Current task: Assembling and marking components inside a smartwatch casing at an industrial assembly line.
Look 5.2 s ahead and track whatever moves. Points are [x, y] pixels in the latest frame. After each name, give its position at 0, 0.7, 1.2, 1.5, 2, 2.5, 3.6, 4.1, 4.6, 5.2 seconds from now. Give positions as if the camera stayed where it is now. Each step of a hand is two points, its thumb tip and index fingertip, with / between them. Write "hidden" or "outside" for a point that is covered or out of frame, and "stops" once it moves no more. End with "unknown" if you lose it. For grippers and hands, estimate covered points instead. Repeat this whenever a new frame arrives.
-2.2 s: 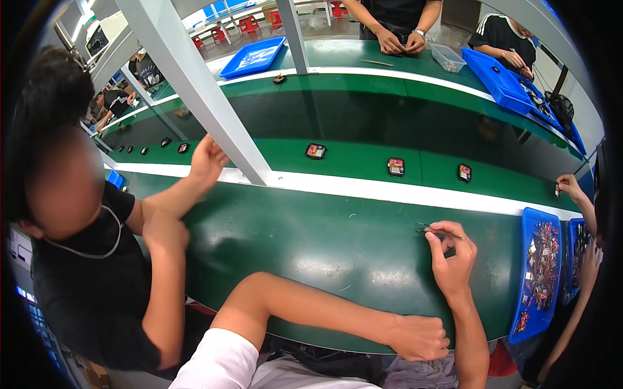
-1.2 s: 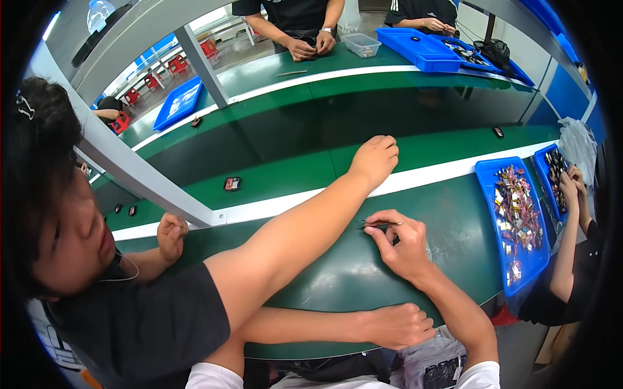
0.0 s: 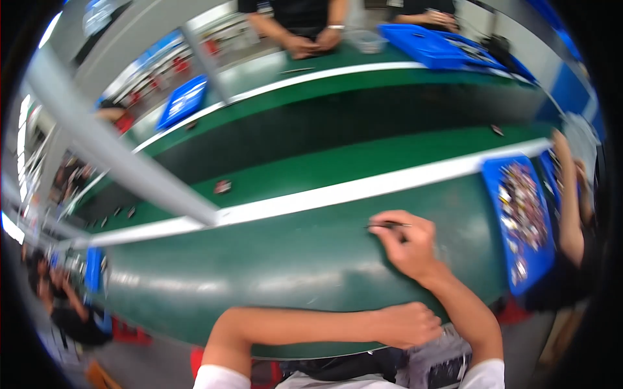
black tweezers: [387, 226] [360, 219] [370, 213] [369, 219] [370, 222] stops
left hand: [420, 340]/[421, 333] [417, 334]/[404, 332] [419, 334]/[405, 331] stops
right hand: [375, 227]/[377, 223] [356, 227]/[360, 223] [363, 224]/[368, 224] [359, 225]/[366, 219] stops

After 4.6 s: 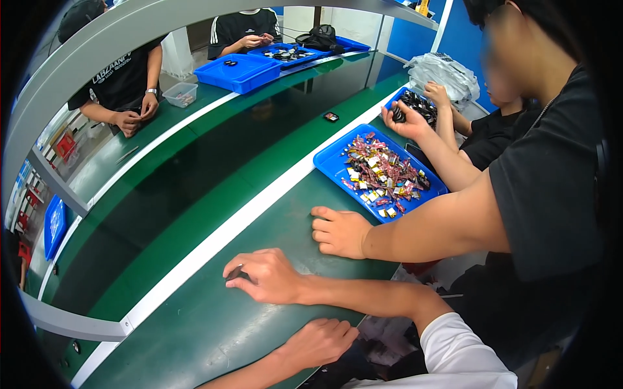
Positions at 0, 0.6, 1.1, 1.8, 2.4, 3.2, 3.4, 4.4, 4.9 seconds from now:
black tweezers: [237, 273] [237, 274] [238, 274] [237, 275] [238, 275] [236, 277] [237, 277] [260, 241] [260, 244]
left hand: [353, 336]/[340, 339] [349, 337]/[343, 337] [349, 338]/[343, 337] [350, 338]/[341, 338] [349, 339]/[343, 337] [347, 338]/[340, 339] [349, 338]/[341, 339] [372, 312]/[366, 306] [373, 310]/[366, 305]

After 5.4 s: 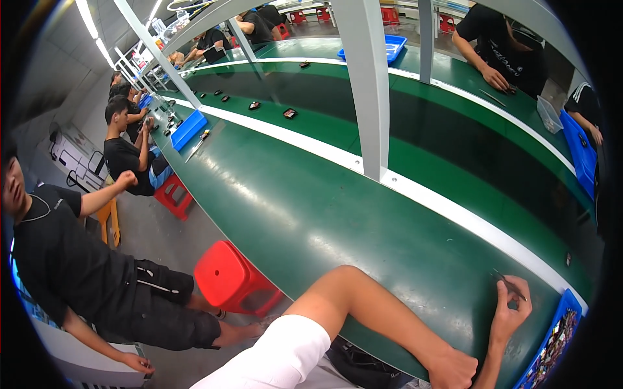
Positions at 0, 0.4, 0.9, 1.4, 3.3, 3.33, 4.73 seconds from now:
black tweezers: [510, 285] [501, 282] [500, 276] [498, 272] [501, 283] stops
left hand: outside outside/[442, 386] [434, 388]/[434, 379] stops
right hand: [504, 283]/[506, 281] [496, 279]/[498, 277] [493, 274]/[498, 274] [489, 271]/[494, 270] [493, 279]/[499, 276] stops

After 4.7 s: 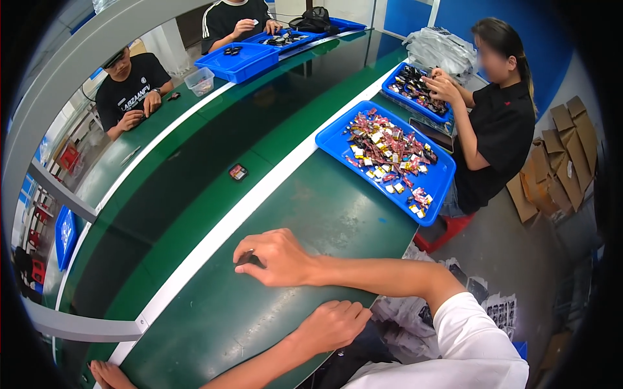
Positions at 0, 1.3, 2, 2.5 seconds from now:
black tweezers: [246, 259] [244, 237] [259, 230] [264, 226]
black smartwatch casing with red circuit board: [237, 172] [222, 191] [183, 241] [165, 239]
left hand: [366, 317]/[352, 322] [219, 183]/[213, 189] [166, 229]/[172, 208] [149, 237]/[151, 209]
right hand: [240, 268]/[240, 258] [237, 247]/[238, 241] [247, 245]/[248, 237] [249, 243]/[249, 235]

